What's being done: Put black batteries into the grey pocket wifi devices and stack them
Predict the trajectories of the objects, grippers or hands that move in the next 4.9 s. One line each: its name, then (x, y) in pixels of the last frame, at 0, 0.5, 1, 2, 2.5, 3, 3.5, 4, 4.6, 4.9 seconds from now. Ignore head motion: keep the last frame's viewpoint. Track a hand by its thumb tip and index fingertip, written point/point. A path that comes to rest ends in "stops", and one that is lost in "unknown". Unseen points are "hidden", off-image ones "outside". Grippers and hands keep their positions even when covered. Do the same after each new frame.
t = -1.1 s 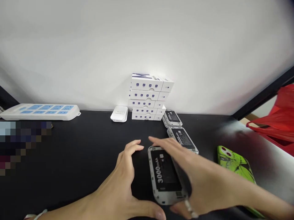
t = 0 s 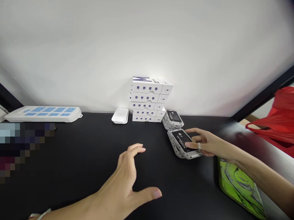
grey pocket wifi device: (184, 142) (158, 179) (153, 182) (152, 176) (152, 175) (145, 160) (140, 131) stops
grey pocket wifi device: (183, 154) (183, 154) (183, 154) (183, 154) (183, 154) (183, 154) (183, 154) (180, 143) (163, 180) (158, 187)
black 3000mAh battery: (184, 141) (157, 177) (153, 179) (160, 134) (156, 129) stops
black 3000mAh battery: (181, 140) (181, 140) (181, 140) (181, 140) (181, 140) (181, 140) (181, 141) (181, 141) (163, 175) (158, 182)
left hand: (160, 187)/(144, 150) (160, 218)/(144, 150) (153, 211)/(147, 155) (150, 201)/(144, 149) (151, 201)/(144, 149) (145, 180)/(141, 149) (143, 179)/(143, 152) (143, 179)/(144, 152) outside/(152, 159) outside/(154, 161)
right hand: (184, 143)/(184, 133) (162, 180)/(163, 167) (152, 186)/(151, 164) (156, 143)/(153, 131) (155, 136)/(149, 126) (156, 156)/(151, 151) (148, 131)/(153, 131) (188, 160)/(180, 136) (173, 214)/(157, 162) (164, 214)/(154, 169)

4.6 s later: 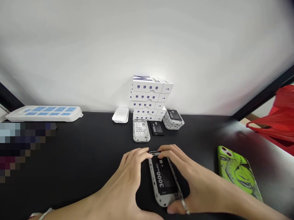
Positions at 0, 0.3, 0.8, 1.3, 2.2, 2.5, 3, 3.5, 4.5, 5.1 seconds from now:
grey pocket wifi device: (164, 178) (159, 186) (158, 182) (160, 181) (159, 180) (154, 177) (143, 129) (143, 138) stops
grey pocket wifi device: (174, 116) (174, 116) (174, 116) (174, 116) (174, 116) (174, 116) (174, 116) (173, 116) (157, 178) (154, 174)
black 3000mAh battery: (164, 174) (159, 180) (160, 178) (159, 132) (157, 126) stops
black 3000mAh battery: (174, 115) (174, 115) (174, 115) (174, 115) (174, 115) (174, 115) (174, 115) (174, 115) (157, 174) (157, 171)
left hand: outside/(153, 158) outside/(155, 159) (157, 215)/(151, 155) (159, 215)/(149, 152) (159, 214)/(150, 152) (153, 203)/(151, 158) (153, 196)/(154, 168) (151, 196)/(155, 174) (161, 213)/(152, 155) (154, 201)/(147, 151)
right hand: (174, 213)/(158, 161) (165, 213)/(155, 168) (171, 197)/(160, 166) (162, 141)/(161, 138) (162, 133)/(158, 127) (158, 160)/(171, 167) (150, 129)/(159, 137) (175, 124)/(172, 106) (155, 190)/(152, 160) (161, 180)/(158, 156)

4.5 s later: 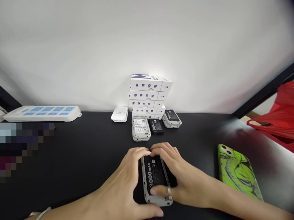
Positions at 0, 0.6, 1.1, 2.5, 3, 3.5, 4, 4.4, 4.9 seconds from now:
grey pocket wifi device: (156, 177) (153, 173) (154, 174) (141, 126) stops
grey pocket wifi device: (171, 117) (171, 117) (171, 117) hidden (171, 117) (179, 148) (157, 177) stops
black 3000mAh battery: (155, 173) (156, 170) (161, 132) hidden (156, 124) stops
black 3000mAh battery: (171, 116) (171, 116) (171, 116) hidden (171, 116) (179, 145) (156, 173) stops
left hand: (160, 212)/(151, 154) (153, 200)/(145, 150) (155, 201)/(148, 154) (150, 196)/(145, 186) (149, 194)/(143, 183) (148, 192)/(145, 179) (157, 210)/(147, 145) (157, 209)/(150, 150) (156, 212)/(149, 153)
right hand: (153, 189)/(151, 159) (160, 180)/(157, 155) (162, 141)/(159, 133) (150, 123)/(162, 127) (174, 125)/(172, 106) (186, 165)/(181, 134) (157, 189)/(154, 159) (147, 165)/(152, 160) (160, 181)/(156, 150)

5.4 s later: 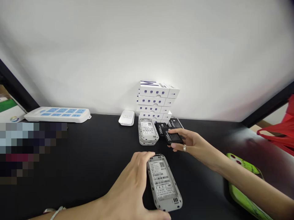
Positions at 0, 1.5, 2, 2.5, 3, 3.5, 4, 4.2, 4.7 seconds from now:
grey pocket wifi device: (164, 183) (150, 126) stops
grey pocket wifi device: (176, 124) hidden (177, 126) (189, 149) (167, 182) stops
black 3000mAh battery: (173, 137) hidden (164, 128) stops
black 3000mAh battery: (175, 123) hidden (177, 124) (189, 146) (166, 179) (165, 178) (165, 178) (166, 180) (169, 179)
right hand: (170, 143)/(169, 133) (156, 128)/(167, 136) (180, 134)/(179, 122) (195, 170)/(190, 140) (166, 207)/(161, 165) (161, 202)/(161, 166) (161, 200)/(161, 167) (162, 198)/(162, 167) (175, 187)/(162, 159)

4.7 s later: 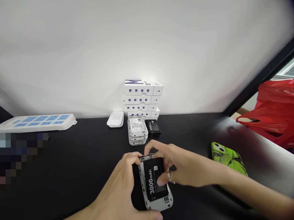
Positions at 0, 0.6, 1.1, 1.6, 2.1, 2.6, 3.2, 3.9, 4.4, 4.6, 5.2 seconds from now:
grey pocket wifi device: (155, 182) (155, 181) (157, 185) (144, 134) (141, 124) (135, 125) (154, 186) (156, 179) (157, 183) stops
black 3000mAh battery: (155, 178) (163, 129) (156, 124) (154, 125) (154, 126) (154, 126) (153, 124) (162, 164) (152, 176) (151, 171) (152, 177)
left hand: (154, 213)/(142, 164) (156, 211)/(142, 166) (153, 209)/(143, 168) (140, 145)/(123, 125) (130, 122)/(122, 118) (131, 122)/(128, 129) (145, 166)/(130, 188) (155, 211)/(141, 150) (153, 216)/(141, 142) (154, 216)/(141, 143) outside/(145, 148)
right hand: (163, 185)/(150, 158) (161, 140)/(155, 124) (161, 130)/(160, 123) (159, 128)/(166, 133) (148, 184)/(157, 189) (149, 190)/(159, 194) (153, 125)/(160, 124) (163, 163)/(162, 144) (151, 177)/(149, 158) (150, 172)/(149, 158) (159, 209)/(146, 167)

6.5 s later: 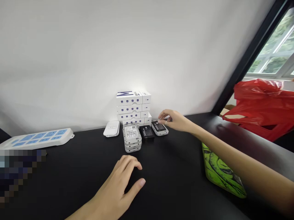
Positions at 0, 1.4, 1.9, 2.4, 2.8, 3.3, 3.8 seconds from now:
grey pocket wifi device: (132, 134) (152, 182) (151, 182) (151, 183) (163, 188) (176, 150) (170, 147)
black 3000mAh battery: (147, 131) (148, 132) (149, 159) (150, 178) (161, 184) (175, 148) (170, 145)
left hand: (141, 178)/(142, 174) (149, 213)/(139, 160) (151, 212)/(138, 159) (150, 213)/(138, 159) outside/(138, 158) (150, 210)/(139, 159) (147, 204)/(137, 159)
right hand: (157, 124)/(156, 121) (147, 134)/(150, 126) (152, 162)/(149, 147) (154, 190)/(147, 170) (183, 211)/(146, 173) (188, 160)/(170, 141) (176, 154)/(166, 145)

